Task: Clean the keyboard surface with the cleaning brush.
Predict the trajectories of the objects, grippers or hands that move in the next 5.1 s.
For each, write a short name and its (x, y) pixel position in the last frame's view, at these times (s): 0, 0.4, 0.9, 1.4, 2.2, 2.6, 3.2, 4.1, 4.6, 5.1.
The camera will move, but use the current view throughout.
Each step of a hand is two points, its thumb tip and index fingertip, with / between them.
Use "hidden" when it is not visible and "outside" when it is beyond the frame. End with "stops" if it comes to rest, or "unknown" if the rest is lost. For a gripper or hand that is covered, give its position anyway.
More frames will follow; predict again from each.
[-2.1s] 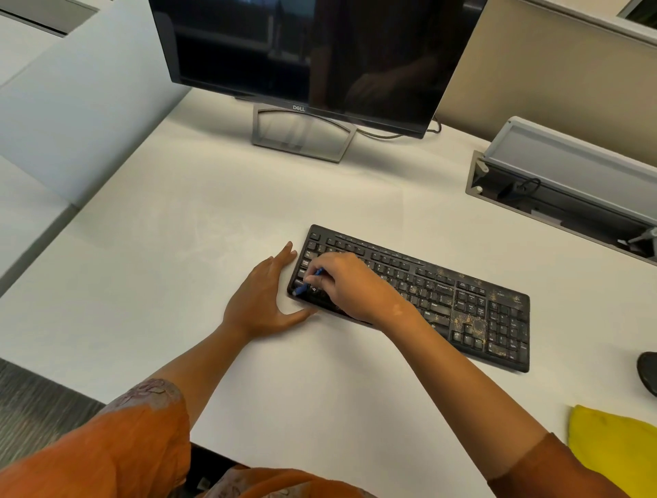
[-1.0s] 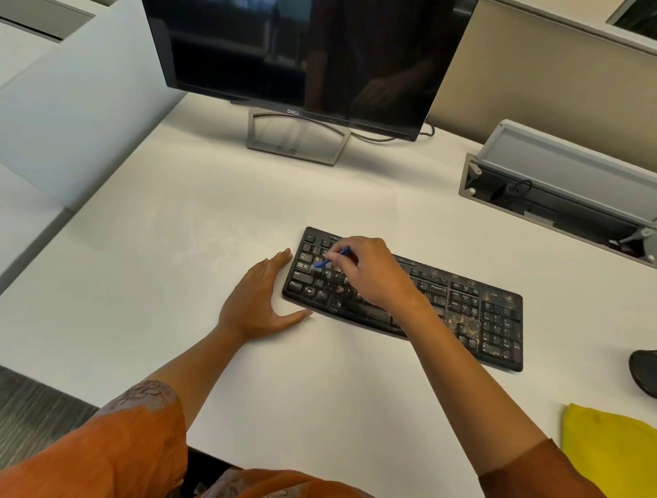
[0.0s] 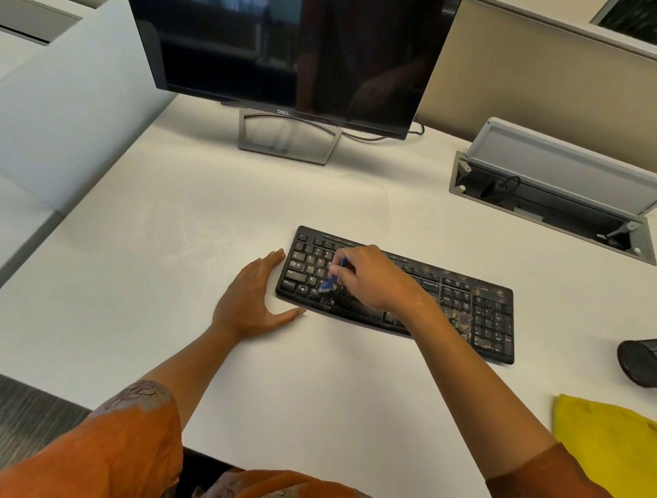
small blue cleaning brush: (335, 276) (339, 273) (333, 283) (333, 272) (338, 252) (324, 248) (322, 240) (327, 253) (325, 253) (323, 240)
right hand: (333, 263)/(334, 275) (339, 263)/(338, 273) (335, 272)/(335, 284) (337, 269)/(336, 280) (341, 248)/(337, 254) (323, 241)/(320, 246) (323, 234)/(321, 244) (326, 246)/(327, 256) (328, 250)/(328, 259) (331, 232)/(325, 239)

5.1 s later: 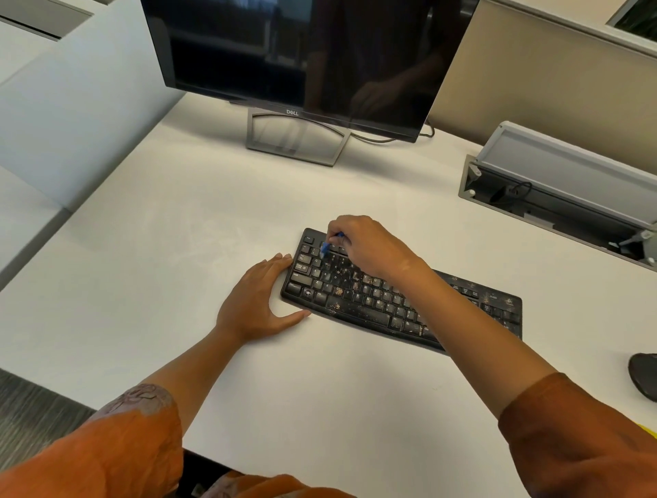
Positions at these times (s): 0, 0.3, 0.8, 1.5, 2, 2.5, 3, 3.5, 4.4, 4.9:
small blue cleaning brush: (331, 243) (332, 240) (340, 217) (355, 239) (321, 246) (318, 263) (326, 244) (349, 258) (347, 262) (336, 286)
right hand: (339, 235)/(332, 242) (336, 233)/(333, 242) (341, 210)/(337, 218) (357, 220)/(358, 231) (321, 242)/(323, 250) (318, 253)/(317, 262) (326, 234)/(326, 242) (346, 247)/(346, 256) (346, 258)/(347, 267) (335, 281)/(339, 291)

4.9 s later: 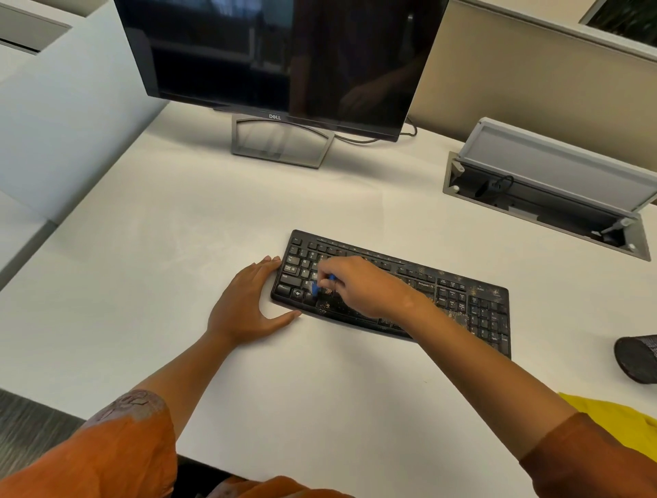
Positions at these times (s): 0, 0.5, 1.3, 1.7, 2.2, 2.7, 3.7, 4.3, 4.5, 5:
small blue cleaning brush: (323, 284) (325, 277) (324, 269) (329, 259) (336, 276) (332, 294) (328, 304) (369, 278) (364, 275) (339, 286)
right hand: (322, 280)/(327, 290) (325, 272)/(327, 282) (323, 266)/(323, 275) (327, 257)/(325, 267) (336, 275)/(335, 286) (333, 282)/(334, 294) (326, 296)/(326, 308) (368, 279)/(361, 278) (362, 272)/(357, 275) (333, 289)/(330, 287)

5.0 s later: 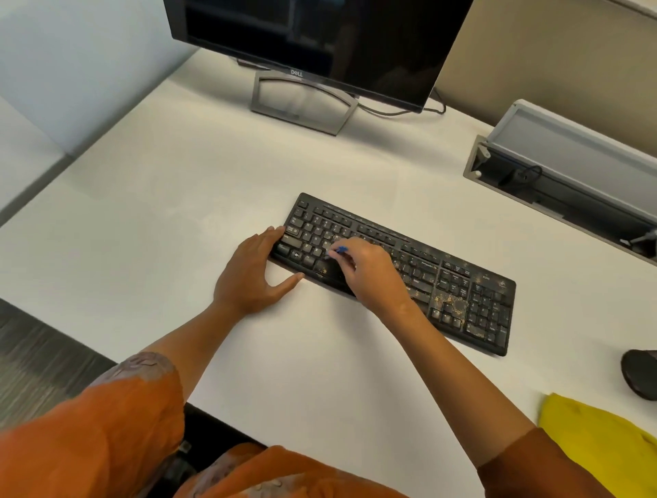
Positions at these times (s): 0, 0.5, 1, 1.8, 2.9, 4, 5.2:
small blue cleaning brush: (338, 252) (336, 265) (338, 260) (331, 260) (334, 232) (345, 239) (356, 208)
right hand: (331, 253)/(329, 252) (333, 263)/(328, 267) (333, 259)/(327, 259) (327, 258)/(323, 265) (330, 226)/(327, 235) (347, 231)/(342, 253) (360, 202)/(350, 214)

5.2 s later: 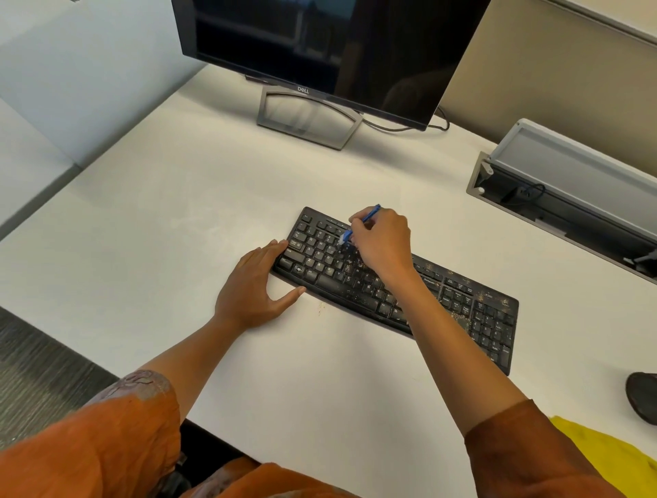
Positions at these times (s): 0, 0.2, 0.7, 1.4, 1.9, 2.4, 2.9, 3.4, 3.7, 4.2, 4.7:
small blue cleaning brush: (359, 225) (340, 238) (356, 229) (349, 231) (366, 222) (359, 227) (356, 223) (346, 240) (347, 238) (354, 230) (351, 224)
right hand: (364, 219)/(353, 231) (339, 234)/(331, 240) (353, 224)/(351, 230) (342, 231)/(343, 234) (368, 222)/(365, 234) (362, 224)/(357, 233) (359, 225)/(355, 235) (349, 231)/(347, 248) (349, 230)/(345, 241) (355, 225)/(348, 235) (349, 220)/(342, 227)

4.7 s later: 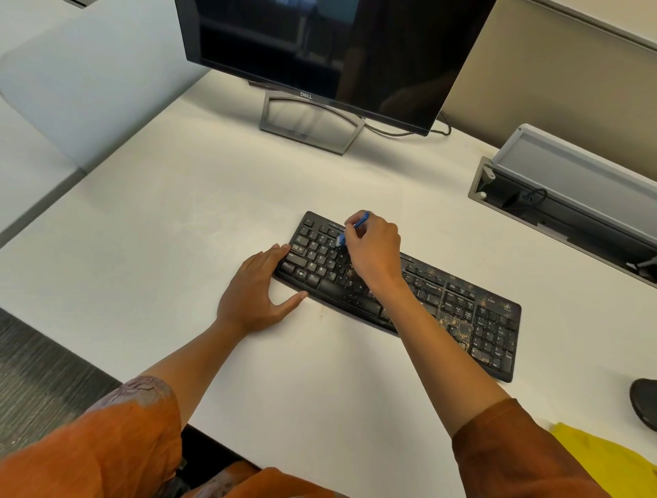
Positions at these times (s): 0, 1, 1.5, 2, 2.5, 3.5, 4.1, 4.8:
small blue cleaning brush: (353, 229) (364, 216) (353, 236) (358, 231) (349, 229) (336, 226) (346, 220) (358, 217)
right hand: (351, 224)/(344, 231) (360, 214)/(355, 214) (349, 233)/(352, 236) (359, 227)/(359, 231) (352, 224)/(350, 230) (339, 221)/(338, 225) (341, 219)/(344, 222) (350, 217)/(352, 222)

